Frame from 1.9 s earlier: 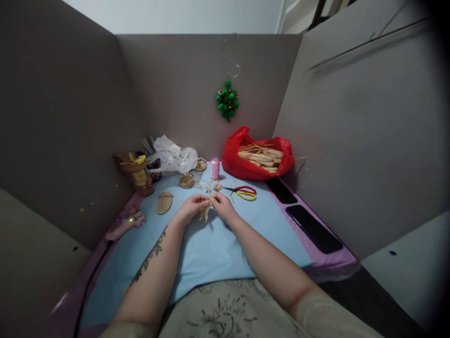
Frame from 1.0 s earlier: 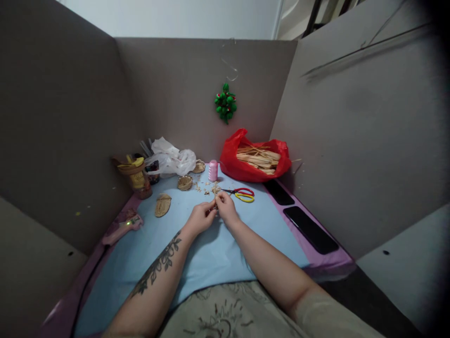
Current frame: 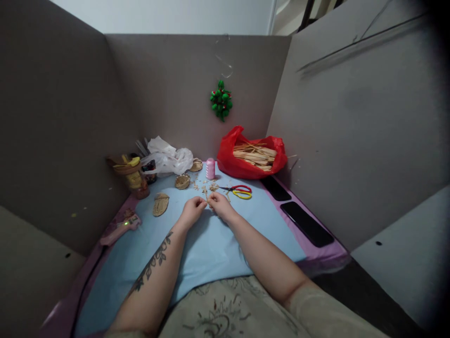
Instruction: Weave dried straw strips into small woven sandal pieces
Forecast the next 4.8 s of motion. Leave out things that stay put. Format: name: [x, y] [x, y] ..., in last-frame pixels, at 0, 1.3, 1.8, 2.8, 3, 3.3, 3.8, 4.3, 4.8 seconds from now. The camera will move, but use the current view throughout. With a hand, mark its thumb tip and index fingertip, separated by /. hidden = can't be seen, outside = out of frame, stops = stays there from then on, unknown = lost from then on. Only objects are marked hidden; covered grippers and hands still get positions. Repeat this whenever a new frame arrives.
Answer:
left hand: [207, 204]/[205, 207] [198, 196]/[197, 201] [206, 199]/[203, 203] [206, 200]/[206, 200] [208, 201]/[210, 200] [215, 207]/[218, 201] [208, 201]/[208, 202] [207, 201]/[206, 205] [205, 201]/[204, 205]
right hand: [209, 201]/[210, 202] [200, 209]/[196, 201] [206, 201]/[205, 200] [210, 198]/[211, 202] [213, 196]/[213, 199] [216, 194]/[218, 198] [208, 198]/[210, 202] stops

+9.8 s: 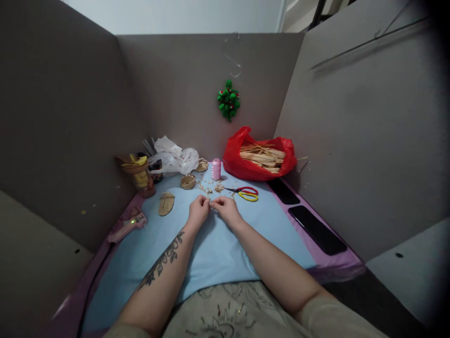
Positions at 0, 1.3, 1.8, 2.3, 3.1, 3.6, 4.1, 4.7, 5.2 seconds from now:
left hand: [208, 201]/[208, 205] [214, 200]/[211, 204] [212, 202]/[212, 203] [218, 207]/[222, 208] [213, 202]/[212, 205] [209, 199]/[209, 203] [205, 194]/[203, 199] [212, 200]/[210, 204] [209, 201]/[209, 205]

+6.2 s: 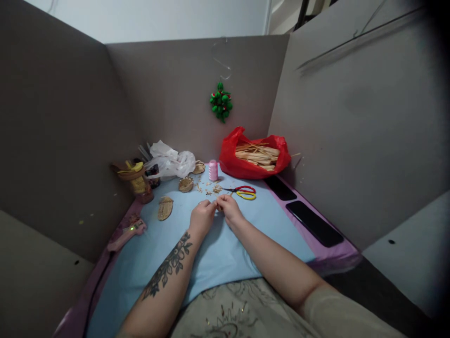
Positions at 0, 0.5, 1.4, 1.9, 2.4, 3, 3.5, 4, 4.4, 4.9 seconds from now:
small woven straw piece: [217, 203] [213, 201] [220, 209] [209, 201] [210, 198] [211, 203] [211, 202] [207, 204] [206, 204] [209, 201]
left hand: [217, 208]/[219, 208] [211, 201]/[212, 204] [220, 212]/[221, 215] [208, 202]/[208, 204] [206, 198]/[209, 198] [211, 206]/[210, 208] [213, 203]/[211, 208] [206, 203]/[205, 207] [206, 202]/[204, 206] [208, 203]/[209, 207]
right hand: [217, 199]/[219, 202] [215, 199]/[216, 201] [218, 199]/[220, 201] [208, 205]/[211, 209] [210, 201]/[213, 204] [212, 202]/[214, 206] [212, 202]/[213, 204] [210, 206]/[210, 207] [207, 211]/[204, 214] [211, 204]/[212, 206]

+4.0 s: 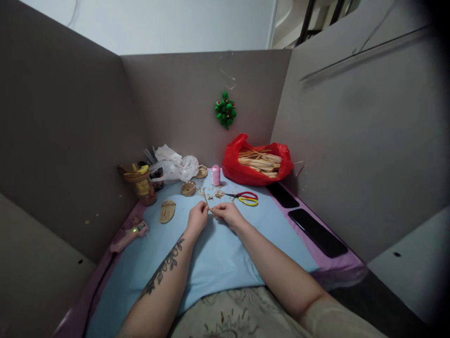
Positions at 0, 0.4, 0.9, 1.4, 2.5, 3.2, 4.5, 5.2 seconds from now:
right hand: [212, 211]/[212, 212] [209, 216]/[206, 219] [213, 209]/[214, 211] [216, 209]/[216, 211] [213, 210]/[215, 210] [214, 206]/[216, 209] [210, 215]/[204, 207] [216, 204]/[217, 207]

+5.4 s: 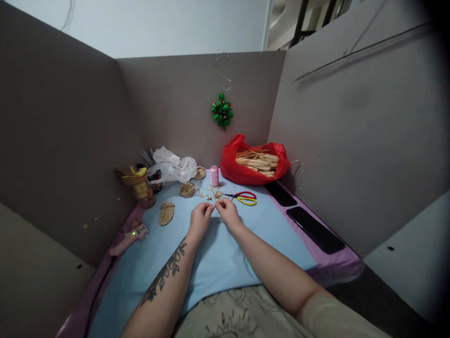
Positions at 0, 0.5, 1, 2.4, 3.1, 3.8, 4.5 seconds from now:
right hand: [216, 204]/[217, 206] [218, 202]/[219, 205] [210, 211]/[210, 213] [214, 207]/[213, 208] [216, 206]/[215, 205] [210, 213]/[209, 216] [214, 208]/[214, 210]

